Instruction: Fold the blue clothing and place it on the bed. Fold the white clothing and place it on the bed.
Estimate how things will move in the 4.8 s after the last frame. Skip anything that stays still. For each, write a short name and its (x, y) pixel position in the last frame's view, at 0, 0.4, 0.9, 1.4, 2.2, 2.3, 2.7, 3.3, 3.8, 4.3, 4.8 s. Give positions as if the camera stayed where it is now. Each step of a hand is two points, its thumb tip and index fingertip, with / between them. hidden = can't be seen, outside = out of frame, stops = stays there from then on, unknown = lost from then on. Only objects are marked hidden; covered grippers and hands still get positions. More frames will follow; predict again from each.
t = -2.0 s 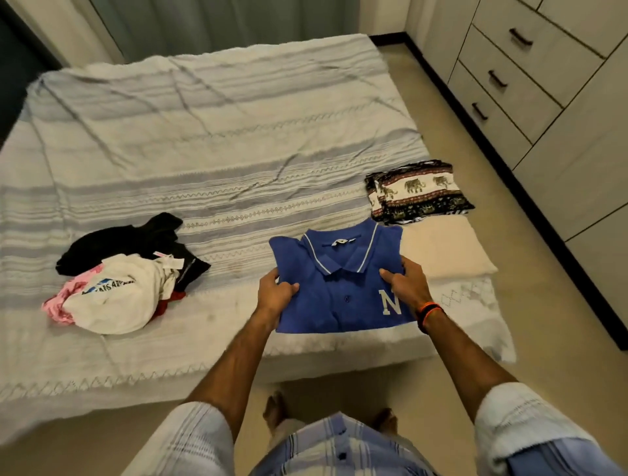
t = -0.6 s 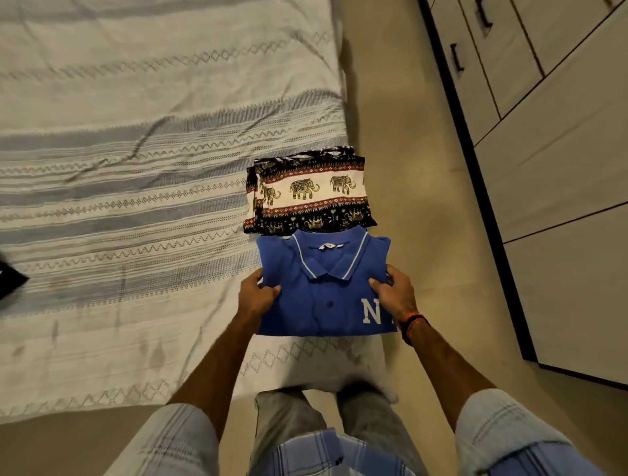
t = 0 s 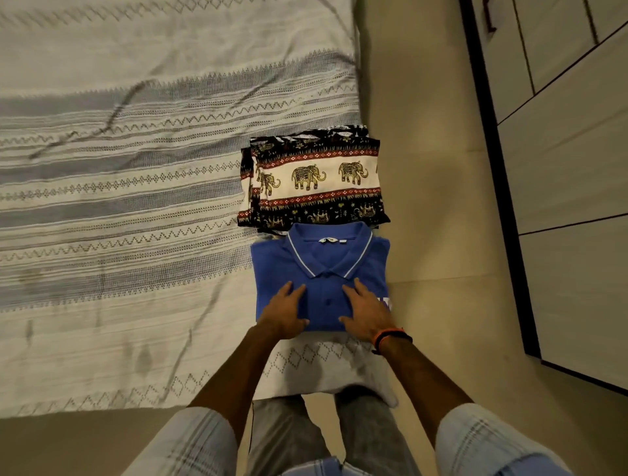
left hand: (308, 321)/(299, 281) (306, 316)/(290, 277) (249, 363)/(223, 327) outside outside outside outside outside outside outside unknown
right hand: (340, 316)/(346, 282) (341, 308)/(349, 282) (300, 338)/(306, 309) (95, 460)/(91, 428) outside outside outside outside outside outside unknown

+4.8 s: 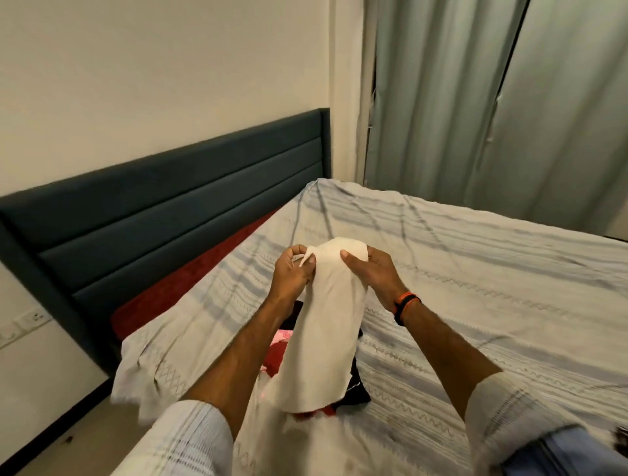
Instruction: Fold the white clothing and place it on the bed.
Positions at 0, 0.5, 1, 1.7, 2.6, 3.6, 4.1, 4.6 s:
white printed tank top: (324, 334) (358, 374) (418, 392) (520, 356) (510, 326) (485, 337) (479, 355) (480, 350)
left hand: (313, 256)/(310, 253) (363, 264)/(357, 257) (454, 216)/(447, 229) (523, 269)/(493, 275) (512, 272)/(485, 267) (519, 249)/(537, 210) (516, 231)/(506, 233) (490, 201)/(488, 204)
right hand: (340, 251)/(339, 249) (391, 240)/(386, 225) (444, 277)/(482, 234) (585, 185)/(558, 204) (596, 180)/(590, 171) (537, 242)/(523, 220) (510, 235)/(508, 216) (514, 243)/(513, 236)

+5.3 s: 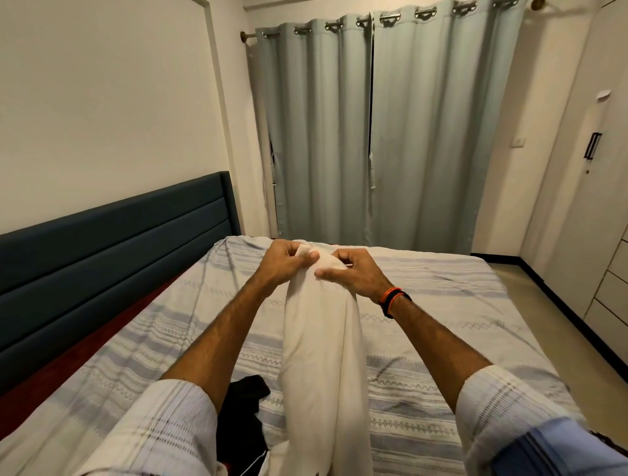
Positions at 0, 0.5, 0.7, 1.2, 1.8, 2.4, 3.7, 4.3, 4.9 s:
white printed tank top: (326, 383) (315, 373) (305, 369) (308, 376) (336, 367) (323, 358) (330, 371) (337, 379) (331, 398)
left hand: (318, 247)/(313, 253) (250, 209)/(247, 212) (242, 206)/(239, 210) (260, 222)/(251, 223) (293, 235)/(300, 241) (259, 242)/(263, 245) (250, 255)/(246, 258) (257, 249)/(258, 256) (256, 294)/(243, 294)
right hand: (315, 274)/(333, 276) (353, 304)/(357, 306) (349, 309)/(354, 313) (350, 265)/(359, 283) (344, 296)/(369, 299) (380, 295)/(402, 294) (405, 259)/(410, 266) (397, 259)/(411, 273) (387, 300)/(400, 297)

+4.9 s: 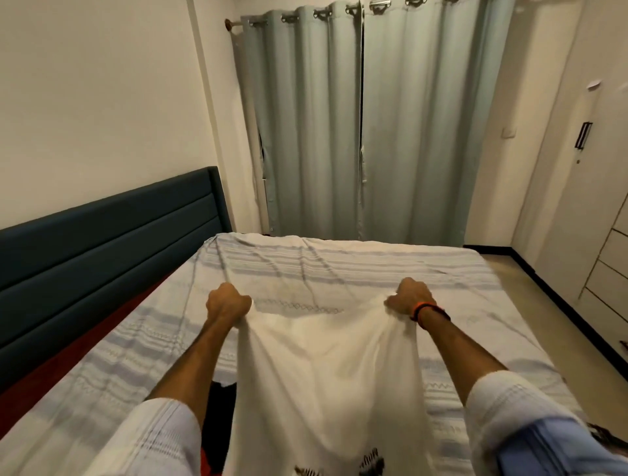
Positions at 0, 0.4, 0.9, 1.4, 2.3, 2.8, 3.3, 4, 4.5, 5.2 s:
white printed tank top: (329, 407) (331, 402) (331, 416) (331, 419) (333, 430) (331, 416) (326, 387) (341, 336) (319, 332) (345, 335)
left hand: (246, 299)/(232, 299) (310, 291)/(302, 299) (325, 303)/(314, 300) (325, 310)/(322, 300) (330, 327)/(315, 295) (335, 297)/(322, 296) (311, 283)/(304, 273) (254, 265)/(252, 265) (256, 208)/(245, 217) (276, 235)/(269, 224)
right hand: (385, 301)/(398, 297) (335, 297)/(350, 303) (322, 302)/(331, 294) (328, 304)/(333, 296) (330, 317)/(333, 291) (338, 296)/(335, 280) (327, 246)/(323, 256) (386, 207)/(380, 212) (412, 207)/(407, 216) (425, 204)/(417, 211)

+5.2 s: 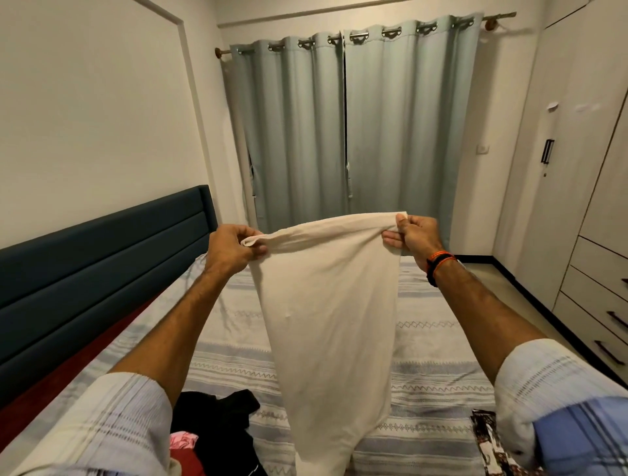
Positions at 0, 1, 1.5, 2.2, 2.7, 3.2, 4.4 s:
white printed tank top: (332, 334) (332, 340) (335, 328) (338, 321) (341, 316) (341, 238) (367, 472)
left hand: (268, 246)/(262, 237) (269, 233)/(265, 237) (271, 204)/(267, 208) (275, 214)/(272, 221) (295, 247)/(290, 257) (294, 185)/(292, 186) outside
right hand: (397, 217)/(391, 222) (400, 229)/(397, 233) (410, 200)/(405, 204) (406, 212)/(405, 221) (388, 244)/(387, 250) (404, 175)/(396, 173) outside

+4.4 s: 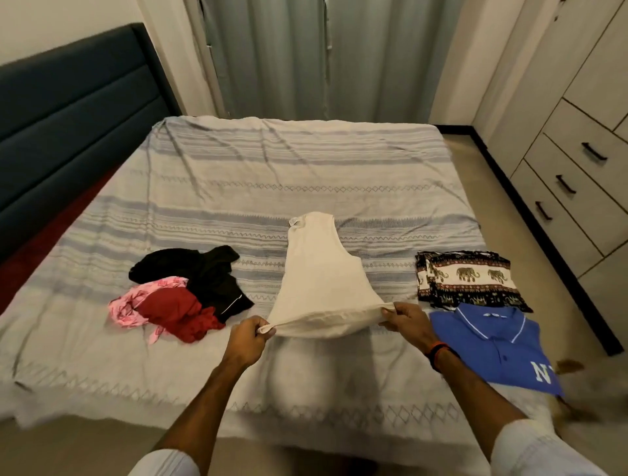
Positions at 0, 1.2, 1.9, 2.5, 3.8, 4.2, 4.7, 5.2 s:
white printed tank top: (322, 283) (337, 302) (325, 276) (323, 280) (327, 300) (332, 320) (326, 295) (325, 282)
left hand: (272, 330)/(267, 337) (272, 369)/(276, 369) (283, 291)/(281, 297) (308, 345)/(307, 321) (301, 359)/(315, 346) (302, 379)/(312, 365) (291, 317)/(297, 307) (286, 284)/(290, 278)
right hand: (382, 313)/(380, 315) (397, 337)/(394, 340) (370, 283)/(372, 293) (348, 337)/(346, 321) (377, 348)/(367, 346) (386, 363)/(374, 358) (372, 302)/(359, 297) (360, 272)/(352, 271)

